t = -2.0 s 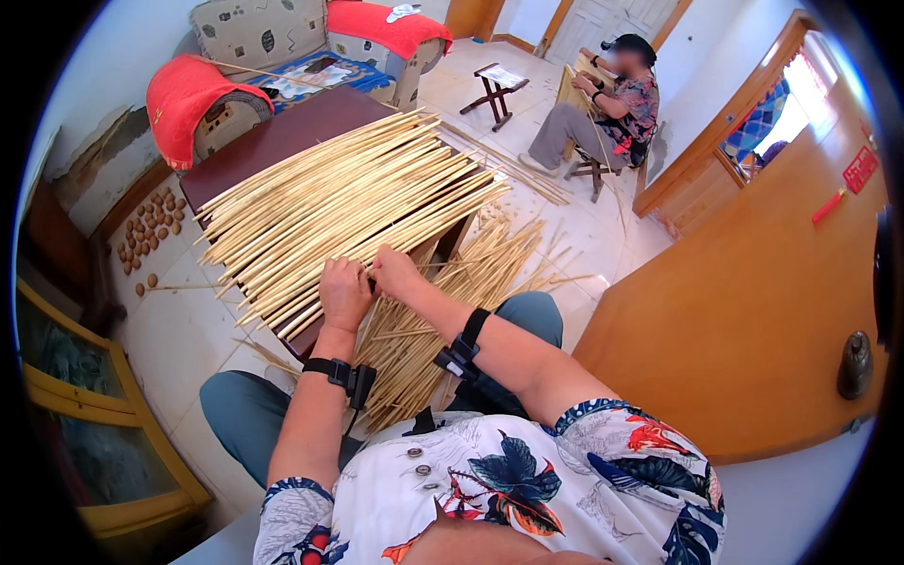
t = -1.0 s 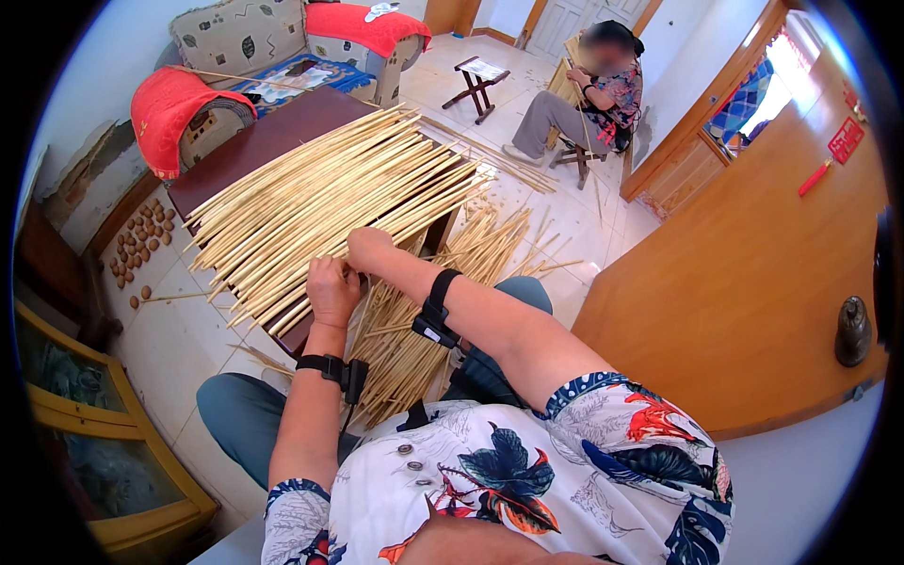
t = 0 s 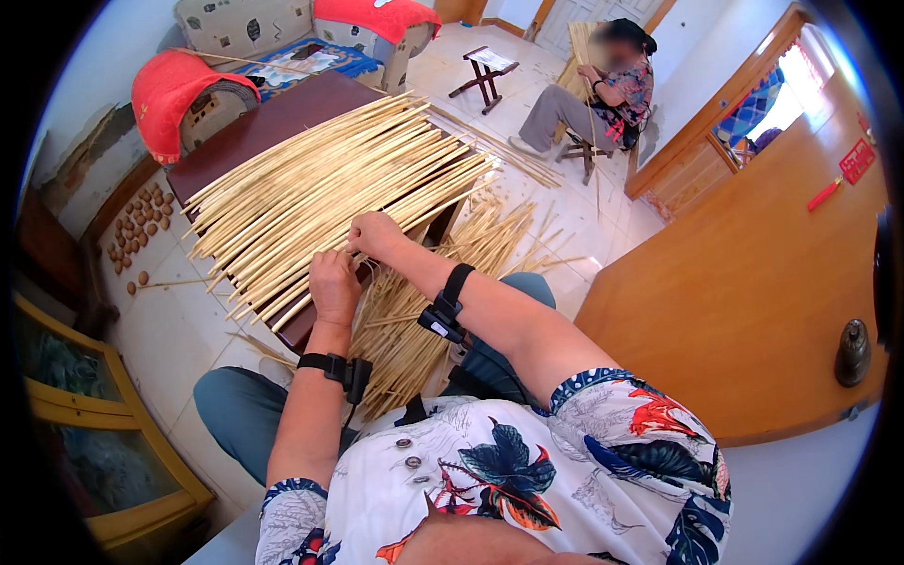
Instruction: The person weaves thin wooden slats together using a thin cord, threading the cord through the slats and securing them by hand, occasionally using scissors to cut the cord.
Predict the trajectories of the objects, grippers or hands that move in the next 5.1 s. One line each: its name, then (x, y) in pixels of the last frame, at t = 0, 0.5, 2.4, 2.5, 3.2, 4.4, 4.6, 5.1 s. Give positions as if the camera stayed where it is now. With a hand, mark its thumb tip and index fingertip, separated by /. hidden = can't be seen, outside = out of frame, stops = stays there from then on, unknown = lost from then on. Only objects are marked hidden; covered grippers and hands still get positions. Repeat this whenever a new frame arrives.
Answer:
left hand: (351, 260)/(350, 266) (349, 260)/(347, 265) (347, 247)/(348, 250) (345, 248)/(345, 250) (328, 248)/(328, 248) stops
right hand: (355, 240)/(355, 240) (348, 236)/(352, 236) (676, 65)/(665, 70) (623, 83)/(612, 92) (413, 217)/(416, 218) (366, 238)/(367, 242) (359, 243)/(361, 247) (353, 253)/(356, 258)

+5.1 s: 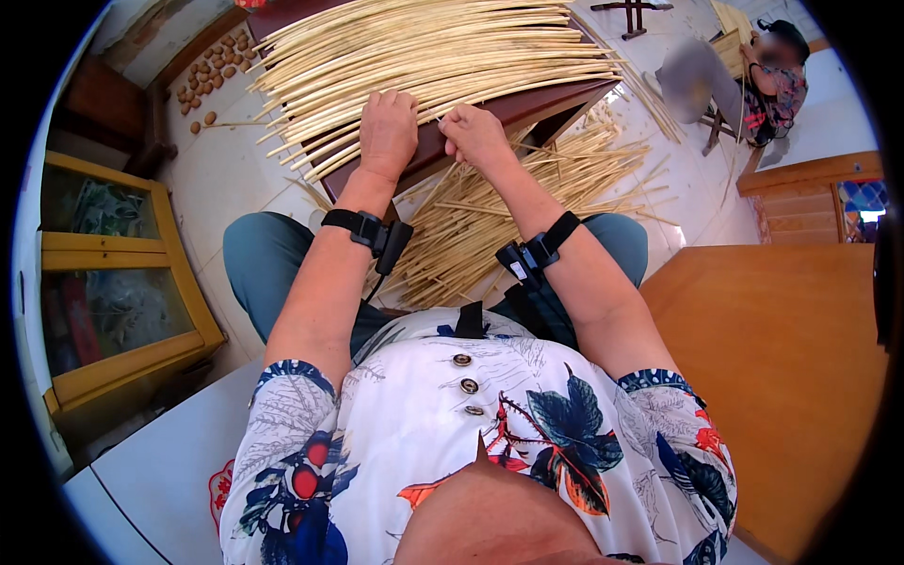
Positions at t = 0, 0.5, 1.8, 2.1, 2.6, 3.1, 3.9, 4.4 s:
row of thin wooden slats: (421, 73) (421, 73) (421, 72) (419, 72) (416, 72) (410, 70) stops
right hand: (443, 125)/(445, 132) (442, 125)/(443, 130) (439, 122)/(442, 133) (439, 121)/(442, 130) (438, 119)/(445, 128) (434, 112)/(440, 128) (433, 105)/(440, 102) (428, 104)/(435, 97)

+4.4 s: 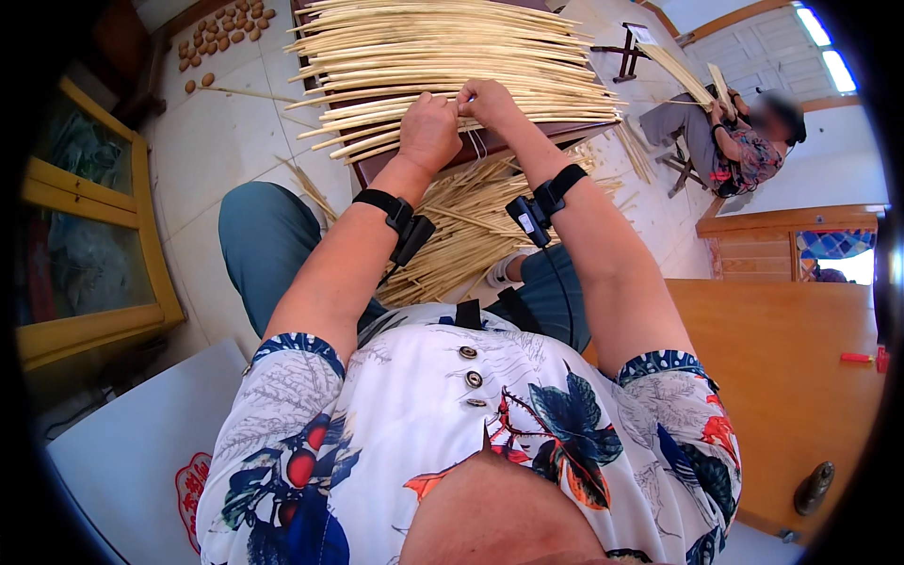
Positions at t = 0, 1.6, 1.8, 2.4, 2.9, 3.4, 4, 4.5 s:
row of thin wooden slats: (446, 71) (457, 75) (464, 72) (470, 66) (466, 66) (455, 70) stops
thin white cord: (477, 144) hidden (754, 196) (737, 182) (526, 145) hidden hidden hidden
left hand: (449, 122)/(453, 117) (453, 115)/(450, 116) (445, 115)/(444, 116) (446, 110)/(443, 112) (437, 102)/(434, 102) (443, 110)/(437, 106) (446, 111)/(444, 104) (446, 111)/(444, 104)

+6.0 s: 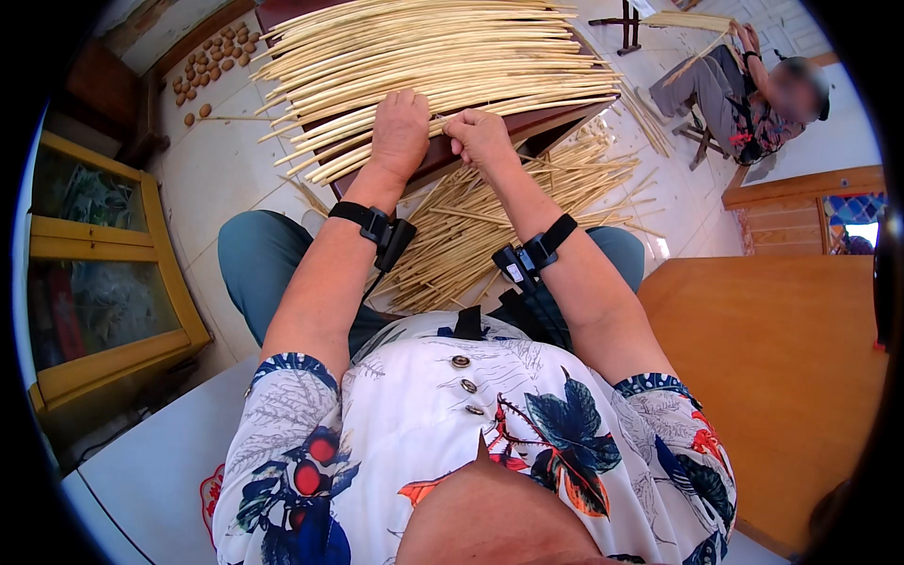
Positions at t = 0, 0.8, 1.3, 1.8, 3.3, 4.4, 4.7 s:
right hand: (448, 128)/(448, 135) (447, 126)/(447, 134) (448, 129)/(447, 136) (444, 126)/(447, 134) (451, 124)/(448, 139) (443, 108)/(450, 103) (440, 103)/(450, 99)

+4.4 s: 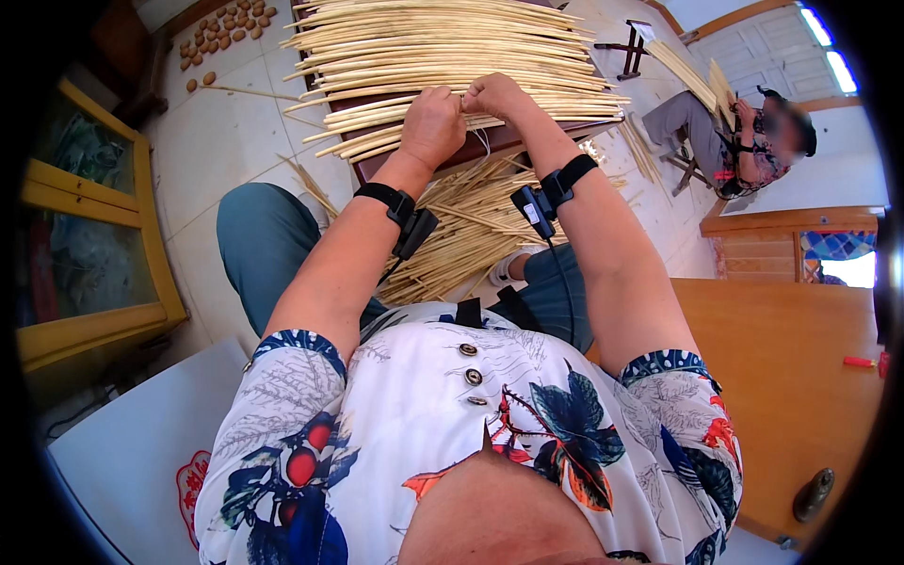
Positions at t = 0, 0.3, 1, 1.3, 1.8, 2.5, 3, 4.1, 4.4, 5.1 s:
row of thin wooden slats: (446, 71) (448, 71) (449, 71) (449, 73) (452, 76) (466, 78) (459, 77) (456, 70) stops
long metal needle: hidden hidden hidden hidden (481, 68) hidden hidden hidden (549, 88) (454, 104)
left hand: (458, 112)/(456, 112) (462, 109)/(463, 111) (464, 109)/(470, 109) (462, 107)/(467, 107) (462, 113)/(460, 115) (456, 111)/(453, 113) (445, 109)/(442, 111) (435, 104)/(434, 95) (437, 97)/(439, 92) (434, 96)/(428, 95)
right hand: (465, 107)/(472, 103) (463, 102)/(472, 100) (465, 89)/(467, 93) (465, 96)/(467, 98) (489, 44)/(489, 54) unknown

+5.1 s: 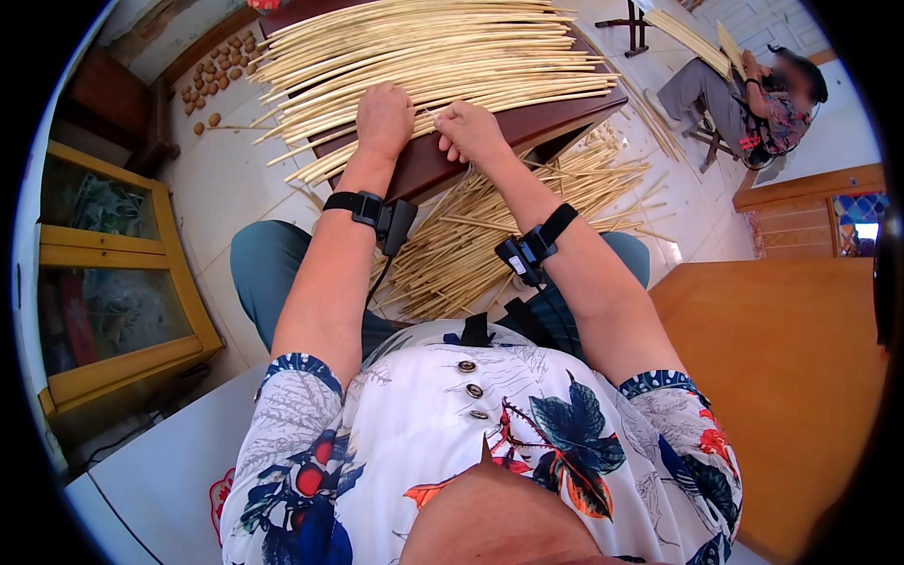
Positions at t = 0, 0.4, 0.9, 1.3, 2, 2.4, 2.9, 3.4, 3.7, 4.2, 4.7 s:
row of thin wooden slats: (424, 76) (423, 79) (425, 78) (424, 80) (421, 75) (420, 75) (417, 75) (416, 71) (414, 71) (412, 71) (400, 74)
thin white cord: hidden hidden hidden hidden hidden hidden (472, 162) (469, 156) (467, 157) (479, 139) (469, 143)
right hand: (437, 119)/(440, 123) (442, 123)/(440, 128) (438, 123)/(437, 128) (438, 124)/(437, 129) (438, 119)/(438, 127) (440, 116)/(444, 124) (438, 107)/(443, 121) (442, 111)/(442, 123) (444, 105)/(442, 115) (452, 79)/(457, 82) (432, 100)/(435, 94)

